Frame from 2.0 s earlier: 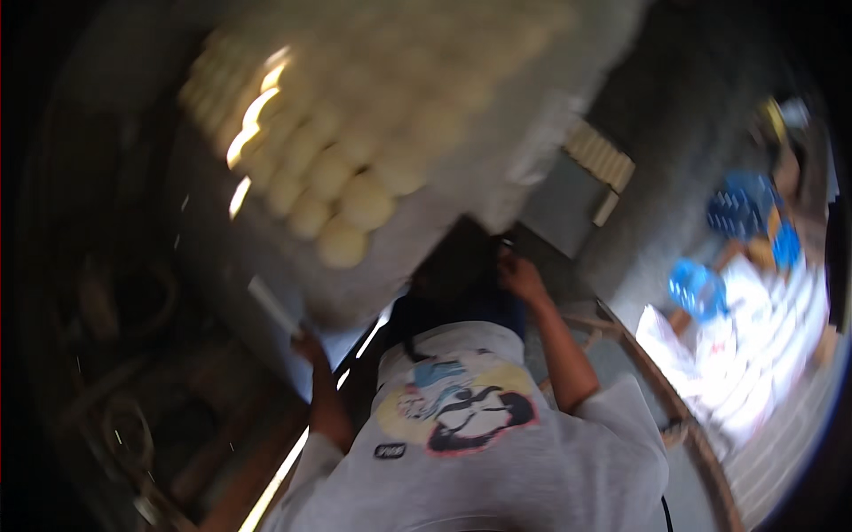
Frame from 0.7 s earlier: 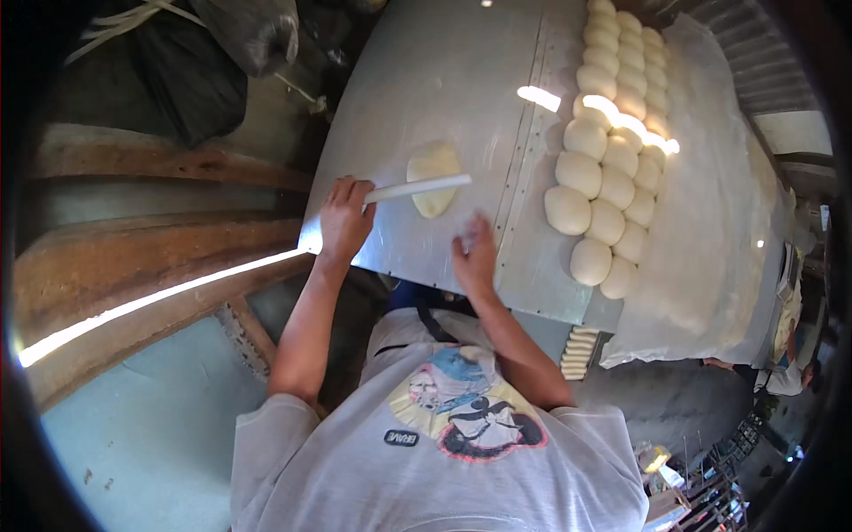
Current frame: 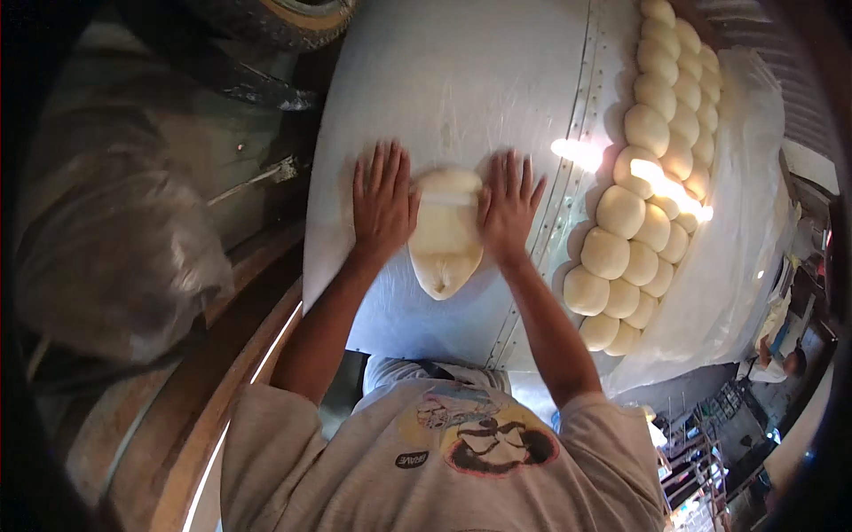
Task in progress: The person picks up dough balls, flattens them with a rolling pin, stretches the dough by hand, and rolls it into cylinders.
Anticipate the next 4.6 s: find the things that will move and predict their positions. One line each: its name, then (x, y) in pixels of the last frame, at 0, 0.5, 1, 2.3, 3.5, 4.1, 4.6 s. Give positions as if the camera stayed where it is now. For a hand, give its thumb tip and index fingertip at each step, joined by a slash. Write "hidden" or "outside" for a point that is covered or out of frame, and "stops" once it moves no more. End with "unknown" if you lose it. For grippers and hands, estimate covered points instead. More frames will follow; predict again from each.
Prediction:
white rolling pin: (447, 198) (453, 113) (441, 299) (580, 228) stops
piece of dough: (446, 234) (448, 209) (446, 232) (441, 242) (456, 218) stops
left hand: (418, 189)/(405, 151) (422, 159)/(399, 163) (426, 318)/(405, 276) (434, 157)/(441, 146) (434, 318)/(425, 295) (452, 326)/(453, 299) (460, 124)/(476, 110)
right hand: (481, 187)/(499, 155) (493, 96)/(517, 71) (465, 304)/(488, 273) (473, 161)/(465, 151) (485, 307)/(478, 284) (464, 323)/(463, 307) (493, 119)/(486, 101)

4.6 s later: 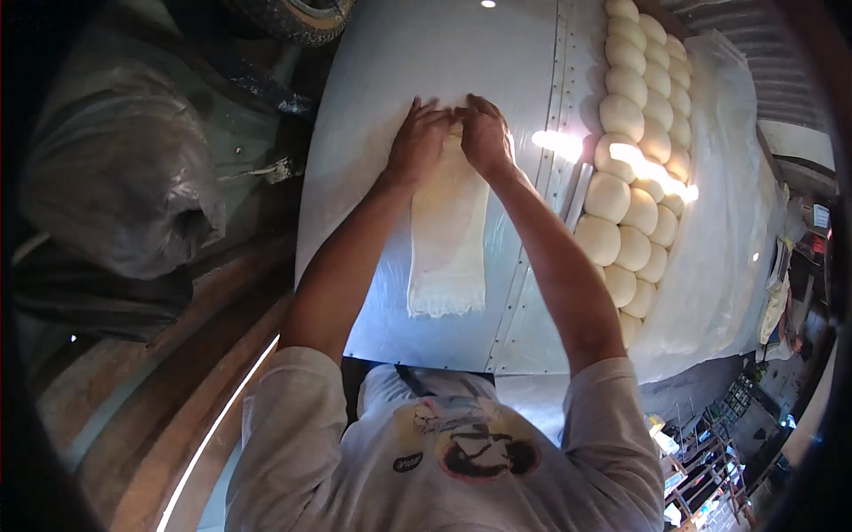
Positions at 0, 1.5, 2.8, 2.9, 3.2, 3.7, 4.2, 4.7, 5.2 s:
piece of dough: (449, 219) (436, 244) (430, 211) (426, 209) (435, 279) (430, 283) (433, 265) (424, 250) (396, 246)
left hand: (439, 129)/(453, 114) (439, 292)/(419, 240) (413, 241)/(413, 219) (419, 218)/(413, 195) (466, 298)/(443, 248) (440, 302)/(420, 256) (407, 253)/(376, 213) (361, 282)/(347, 252) (365, 305)/(343, 278)
right hand: (470, 122)/(463, 107) (451, 278)/(465, 239) (458, 236)/(447, 204) (447, 224)/(439, 195) (434, 285)/(437, 248) (432, 290)/(445, 251) (455, 248)/(483, 212) (465, 271)/(482, 238) (443, 287)/(434, 264)

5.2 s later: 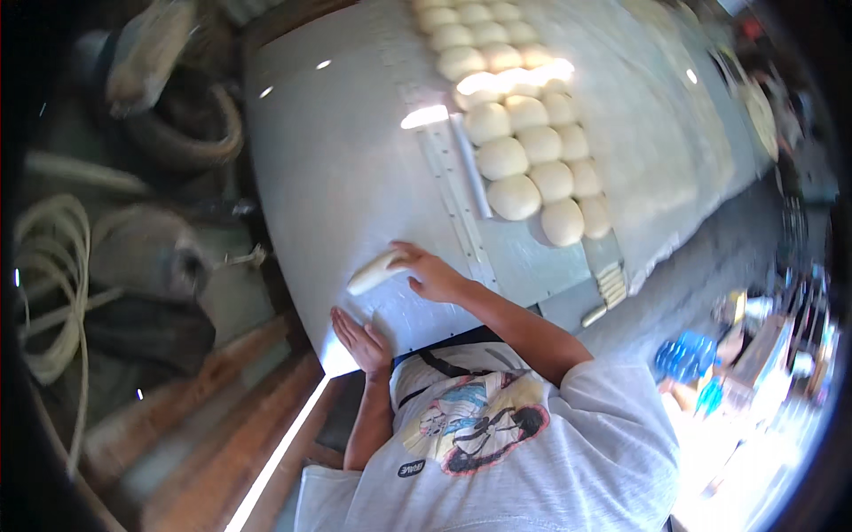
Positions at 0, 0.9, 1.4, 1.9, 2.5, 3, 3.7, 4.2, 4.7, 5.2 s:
white rolling pin: (470, 165) (427, 165) (397, 219) (405, 244) (352, 275) (396, 228) (362, 158) (401, 242) (437, 311) (472, 180)
piece of dough: (377, 271) (599, 326) (592, 311) (592, 311) (592, 311) (592, 311) (592, 311) (592, 311) (592, 311) hidden
piece of dough: (514, 197) (514, 197) (514, 197) (515, 195) (425, 250) (404, 241) (389, 207) (393, 213) (403, 233) (394, 231)
left hand: (367, 322)/(340, 310) (407, 191)/(385, 173) (392, 249)/(375, 256) (408, 268)/(405, 277) (358, 299)/(346, 297) (365, 222)/(346, 205) (347, 162)/(332, 163) (397, 253)/(365, 228) (415, 311)/(389, 289) (366, 235)/(341, 215)
right hand: (412, 274)/(392, 260) (592, 343)/(593, 342) (543, 314)/(537, 311) (505, 208)/(507, 204) (450, 279)/(437, 263) (425, 198)/(426, 173) (385, 134)/(390, 110) (420, 226)/(429, 189) (458, 304)/(459, 274) (461, 209)/(461, 180)

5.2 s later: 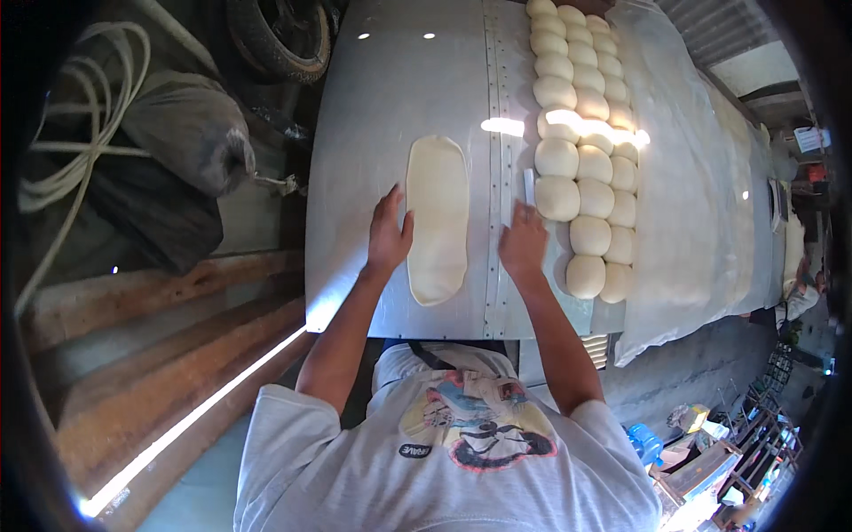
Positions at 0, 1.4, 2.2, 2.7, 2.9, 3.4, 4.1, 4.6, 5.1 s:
white rolling pin: (528, 206) (533, 223) stops
piece of dough: (437, 219) (439, 176) (437, 179) (437, 191) (440, 191) (437, 201) (440, 230) (443, 258) (439, 240)
left hand: (408, 212)/(393, 182) (420, 277)/(417, 254) (432, 236)/(434, 222) (417, 139)/(423, 130) (418, 134)/(425, 126) (437, 186)/(422, 146) (419, 276)/(413, 234) (422, 293)/(411, 257) (410, 259)/(419, 231)
right hand: (505, 228)/(517, 201) (477, 275)/(467, 249) (463, 237)/(455, 222) (454, 132)/(446, 129) (456, 128)/(448, 125) (437, 177)/(455, 142) (460, 258)/(467, 228) (472, 282)/(479, 251) (469, 253)/(460, 231)

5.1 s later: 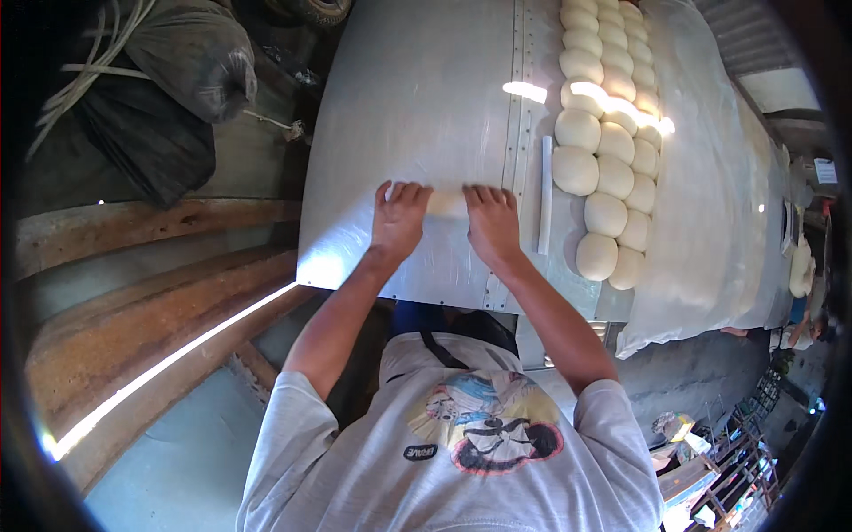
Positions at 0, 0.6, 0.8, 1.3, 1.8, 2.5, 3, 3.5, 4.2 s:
white rolling pin: (546, 194) (546, 194) (546, 194) (546, 194) (546, 194) (546, 194) (546, 194) (464, 173) (475, 187)
piece of dough: (446, 202) (426, 229) (425, 173) (437, 181) (431, 190) (399, 204) (544, 380) (588, 355) hidden
left hand: (413, 218)/(426, 189) (446, 214)/(430, 165) (437, 127)/(416, 92) (425, 153)/(400, 114) (394, 169)/(376, 140) (317, 206)/(318, 191) (522, 213)/(512, 186) (433, 197)/(421, 183) (460, 223)/(452, 221)
right hand: (477, 216)/(468, 193) (417, 208)/(424, 170) (422, 130)/(434, 96) (446, 140)/(471, 113) (467, 155)/(487, 131) (441, 239)/(425, 217) (561, 399)/(568, 384) (525, 368)/(523, 369) (558, 158)/(560, 165)

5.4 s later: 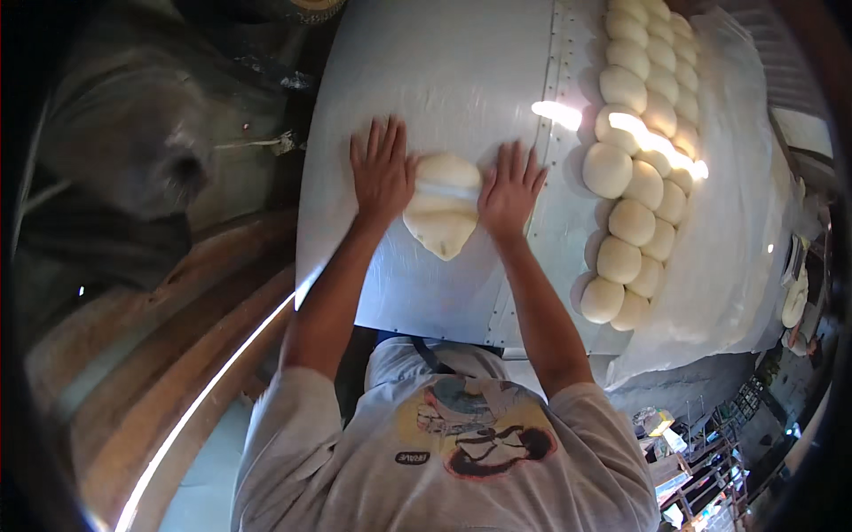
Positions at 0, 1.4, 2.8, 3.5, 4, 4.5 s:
white rolling pin: (446, 192) (438, 254) hidden (572, 226) stops
piece of dough: (442, 203) (440, 187) (442, 199) (456, 153) (444, 162) (454, 154)
left hand: (413, 153)/(402, 121) (412, 234)/(391, 198) (436, 135)/(440, 130) (403, 219)/(417, 205) (451, 256)/(445, 226) (443, 159)/(443, 139)
right hand: (489, 167)/(506, 142) (466, 235)/(495, 205) (495, 141)/(483, 134) (491, 232)/(484, 211) (480, 270)/(474, 244) (486, 167)/(479, 152)

